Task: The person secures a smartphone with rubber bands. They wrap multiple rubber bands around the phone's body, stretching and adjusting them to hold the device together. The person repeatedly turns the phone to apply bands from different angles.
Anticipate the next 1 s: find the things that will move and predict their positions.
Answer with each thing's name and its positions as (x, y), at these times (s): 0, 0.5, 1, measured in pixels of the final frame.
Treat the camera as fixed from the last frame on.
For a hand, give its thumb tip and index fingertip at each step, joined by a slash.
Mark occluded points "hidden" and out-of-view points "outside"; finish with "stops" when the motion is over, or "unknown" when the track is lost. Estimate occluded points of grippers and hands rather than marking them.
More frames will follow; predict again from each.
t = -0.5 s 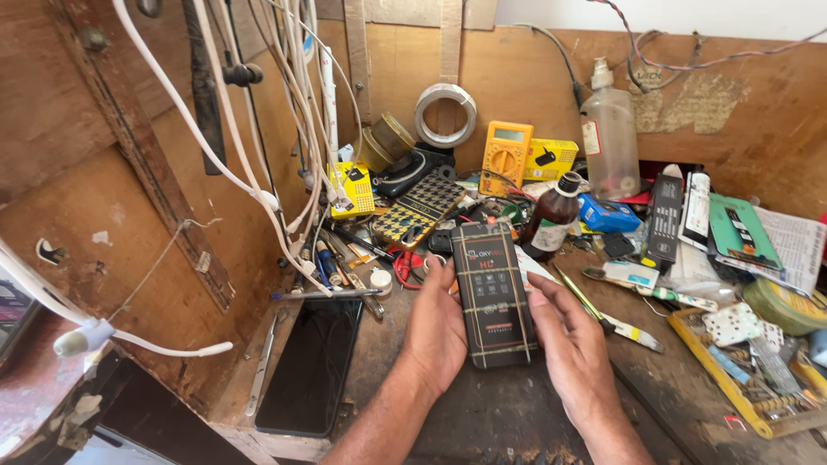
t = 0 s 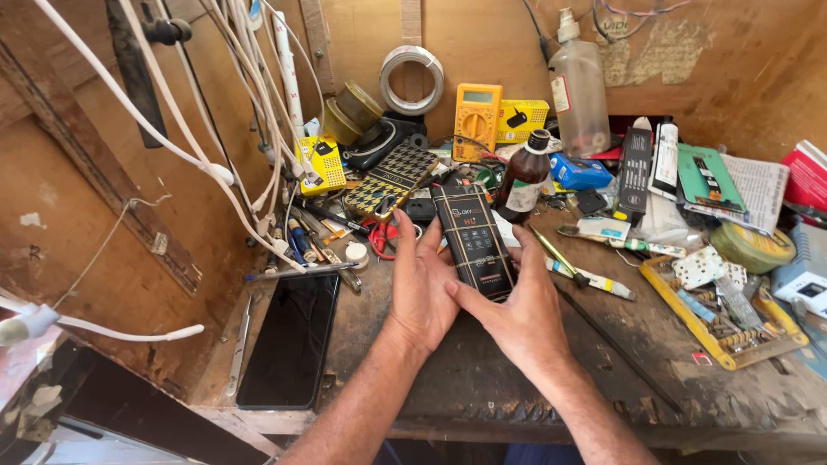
left hand: (393, 211)/(466, 201) (399, 224)/(416, 205) (440, 227)/(440, 213)
right hand: (454, 288)/(517, 228) (468, 265)/(541, 211) (466, 260)/(528, 212)

